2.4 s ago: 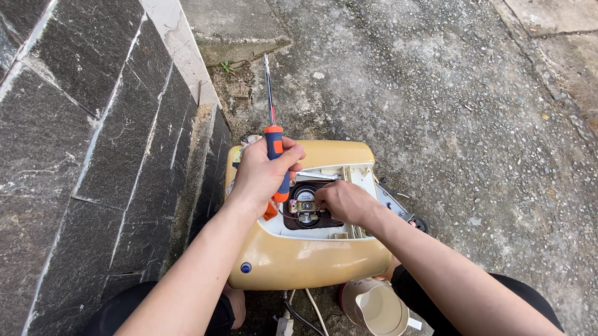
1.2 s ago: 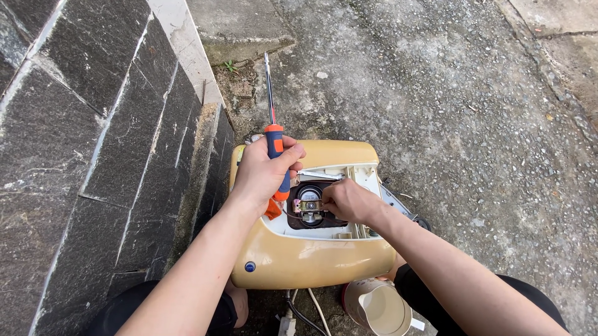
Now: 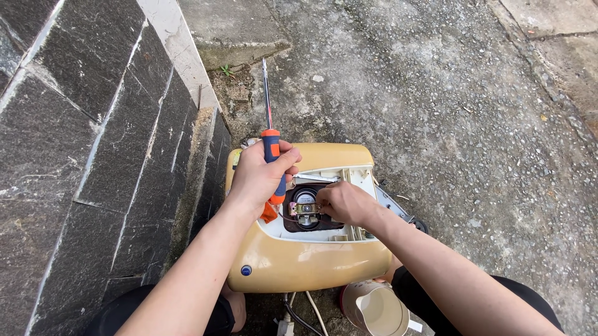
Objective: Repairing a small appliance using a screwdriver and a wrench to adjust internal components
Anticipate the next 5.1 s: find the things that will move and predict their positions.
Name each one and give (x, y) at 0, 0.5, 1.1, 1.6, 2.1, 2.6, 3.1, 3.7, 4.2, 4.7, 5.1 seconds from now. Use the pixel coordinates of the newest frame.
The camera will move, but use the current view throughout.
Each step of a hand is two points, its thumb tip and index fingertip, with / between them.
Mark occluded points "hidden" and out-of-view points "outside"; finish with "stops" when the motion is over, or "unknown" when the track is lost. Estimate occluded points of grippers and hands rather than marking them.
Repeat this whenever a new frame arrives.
blue and orange screwdriver: (270, 134) (271, 135) (272, 136) (287, 150) (296, 188) (296, 191) stops
left hand: (299, 150)/(292, 150) (299, 150)/(292, 150) (300, 152)/(294, 152) (306, 166)/(303, 166) (299, 202)/(292, 189) (302, 204)/(293, 190) (299, 206)/(292, 190) (301, 205)/(293, 190) (300, 206)/(293, 191) (300, 206)/(293, 194) (301, 208)/(294, 196)
right hand: (322, 211)/(323, 208) (321, 211)/(322, 203) (322, 209)/(321, 207) (333, 172)/(333, 165) (349, 221)/(347, 188) (356, 219)/(344, 195) (371, 215)/(353, 182) (366, 211)/(353, 183) (361, 220)/(352, 194) stops

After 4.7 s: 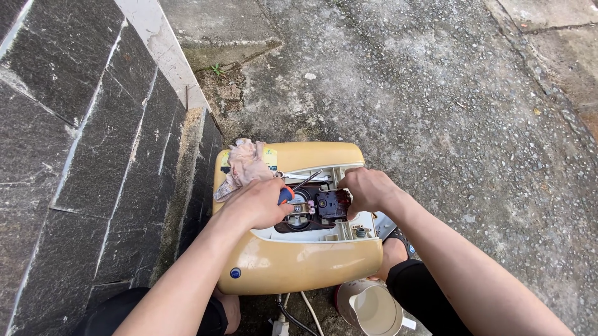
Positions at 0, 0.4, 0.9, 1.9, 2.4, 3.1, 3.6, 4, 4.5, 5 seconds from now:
blue and orange screwdriver: (287, 192) (287, 195) (295, 185) (361, 177) (345, 202) (353, 195) (358, 198) (359, 198) (358, 189) (352, 196)
dark brown thermostat block: (334, 203) (334, 204) (338, 206) (352, 194) (335, 203) (340, 207) (349, 211) (349, 210) (345, 207) (338, 201)
left hand: (290, 207)/(283, 194) (290, 208)/(284, 196) (297, 200)/(291, 183) (311, 218)/(310, 212) (303, 221)/(305, 213) (314, 220)/(312, 214) (312, 214)/(312, 216) (307, 214)/(305, 214) (325, 217)/(325, 196) (317, 217)/(319, 195)
right hand: (352, 220)/(346, 195) (351, 219)/(347, 195) (319, 204)/(324, 178) (341, 191)/(344, 177) (345, 222)/(343, 195) (350, 223)/(350, 192) (356, 231)/(356, 204) (354, 227)/(353, 207) (350, 201)/(352, 194) (343, 212)/(358, 202)

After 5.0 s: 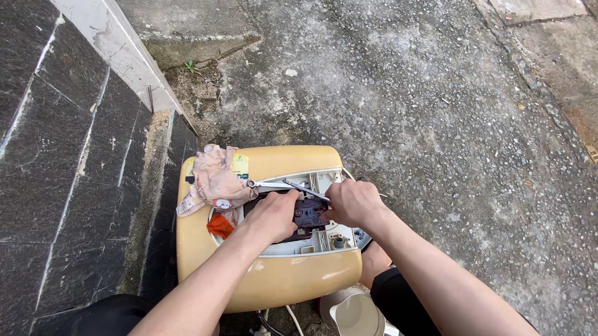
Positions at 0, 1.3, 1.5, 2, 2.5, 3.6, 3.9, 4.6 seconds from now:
left hand: (292, 227)/(295, 202) (279, 209)/(284, 207) (277, 208)/(282, 206) (266, 207)/(272, 216) (260, 208)/(268, 215) (285, 218)/(283, 220) (288, 219)/(289, 218) (286, 219)/(286, 223)
right hand: (321, 219)/(337, 207) (319, 216)/(329, 202) (318, 215)/(328, 201) (321, 224)/(326, 202) (321, 223)/(324, 195) (320, 218)/(324, 200) (320, 234)/(322, 204) (319, 230)/(325, 204)

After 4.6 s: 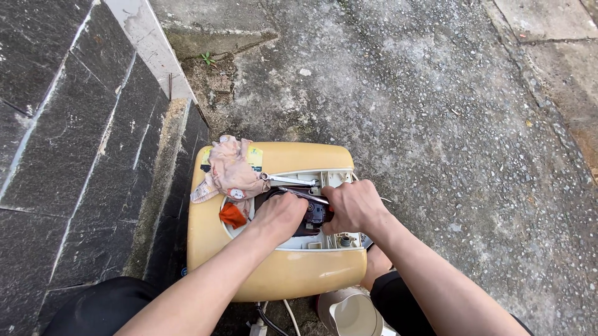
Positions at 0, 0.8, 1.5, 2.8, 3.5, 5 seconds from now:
blue and orange screwdriver: (331, 205) (345, 198) (347, 199) (348, 204) (361, 202) (361, 194)
dark brown thermostat block: (316, 212) (320, 209) (325, 213) (323, 212) (327, 218) (325, 209)
left hand: (295, 214)/(294, 218) (296, 210)/(291, 216) (289, 208)/(295, 209) (296, 211)/(300, 206) (291, 211)/(293, 207) (294, 210)/(293, 216)
right hand: (326, 228)/(333, 202) (329, 224)/(339, 199) (337, 231)/(342, 203) (328, 223)/(339, 216) (350, 226)/(360, 219) (356, 204)/(359, 199)

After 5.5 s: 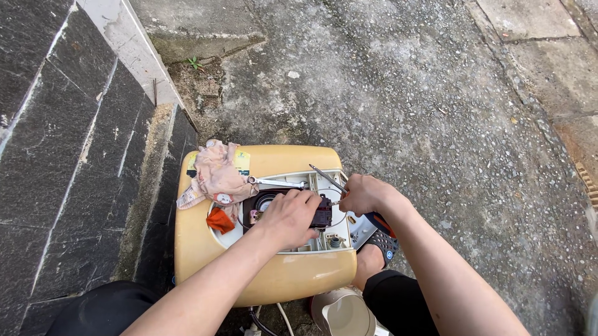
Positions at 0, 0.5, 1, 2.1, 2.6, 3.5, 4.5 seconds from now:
blue and orange screwdriver: (350, 197) (354, 195) (348, 194) (358, 191) (355, 191) (356, 197) (354, 208)
left hand: (315, 235)/(316, 203) (312, 232)/(314, 201) (315, 232)/(318, 197) (315, 223)/(316, 199) (315, 220)/(312, 198) (311, 218)/(311, 198) (312, 228)/(314, 211)
right hand: (343, 209)/(344, 208) (343, 205)/(343, 206) (331, 204)/(331, 200) (341, 200)/(345, 204) (334, 200)/(336, 204) (325, 200)/(337, 210) (326, 208)/(337, 218)

